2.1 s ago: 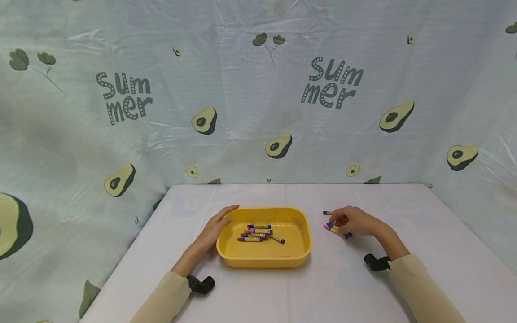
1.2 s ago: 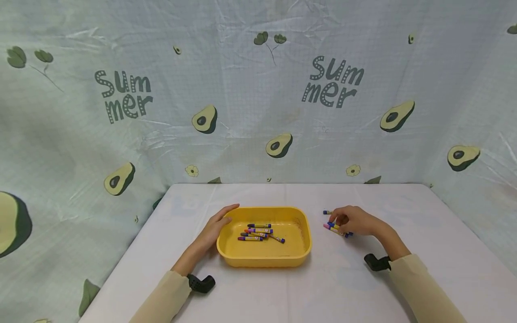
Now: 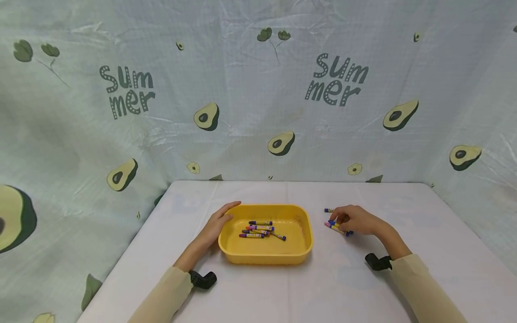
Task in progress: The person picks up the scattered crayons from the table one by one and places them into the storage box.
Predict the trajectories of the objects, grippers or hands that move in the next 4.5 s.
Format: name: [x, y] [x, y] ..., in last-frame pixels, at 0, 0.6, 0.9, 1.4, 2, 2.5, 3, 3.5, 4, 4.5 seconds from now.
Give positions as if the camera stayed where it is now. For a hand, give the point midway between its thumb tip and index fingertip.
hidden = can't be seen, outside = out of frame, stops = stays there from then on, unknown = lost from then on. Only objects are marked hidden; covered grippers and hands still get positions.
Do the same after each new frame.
blue crayon: [341, 228] [341, 229] [341, 229] [339, 226] [317, 209] [281, 221] [273, 228] [263, 236] stops
right hand: [330, 226] [330, 226] [330, 226] [328, 223] [300, 208] [264, 219] [257, 227] [261, 217] [301, 207] [328, 222]

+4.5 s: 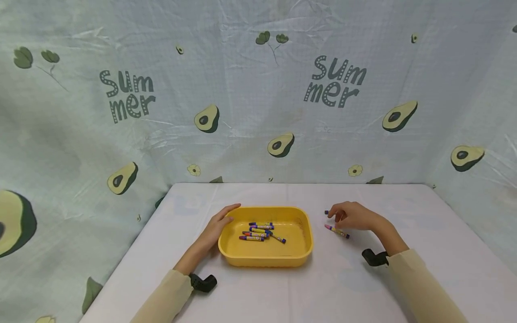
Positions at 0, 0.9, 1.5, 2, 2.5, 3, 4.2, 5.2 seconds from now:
pink crayon: [337, 231] [336, 232] [337, 232] [336, 229] [335, 227] [330, 223] [271, 220] [266, 226]
right hand: [327, 224] [328, 232] [328, 232] [328, 229] [326, 225] [322, 220] [265, 220] [259, 225]

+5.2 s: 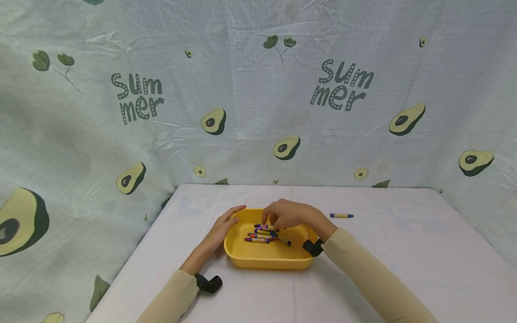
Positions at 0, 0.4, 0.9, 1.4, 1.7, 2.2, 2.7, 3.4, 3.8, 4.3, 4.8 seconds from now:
dark blue crayon: [342, 215] [342, 215] [342, 215] [342, 215] [342, 215] [342, 215] [342, 217] [341, 217] [342, 219] [338, 216] [328, 213]
right hand: [265, 226] [265, 228] [265, 231] [267, 225] [288, 212] [326, 208] [337, 215] [334, 217] [335, 219] [331, 216] [321, 213]

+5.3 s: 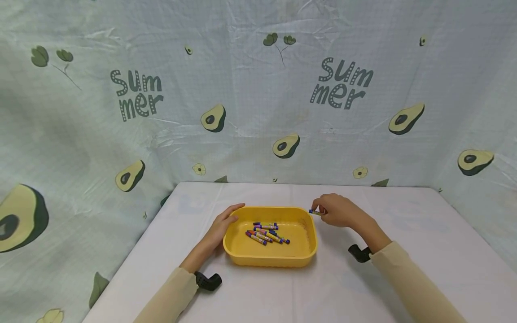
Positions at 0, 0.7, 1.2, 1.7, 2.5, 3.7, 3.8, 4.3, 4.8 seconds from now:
dark blue crayon: [319, 213] [318, 209] [296, 214] [282, 228] [283, 234] [283, 238] hidden hidden hidden
right hand: [313, 214] [314, 211] [291, 217] [277, 230] [277, 235] [276, 238] [276, 238] [279, 232] [290, 218]

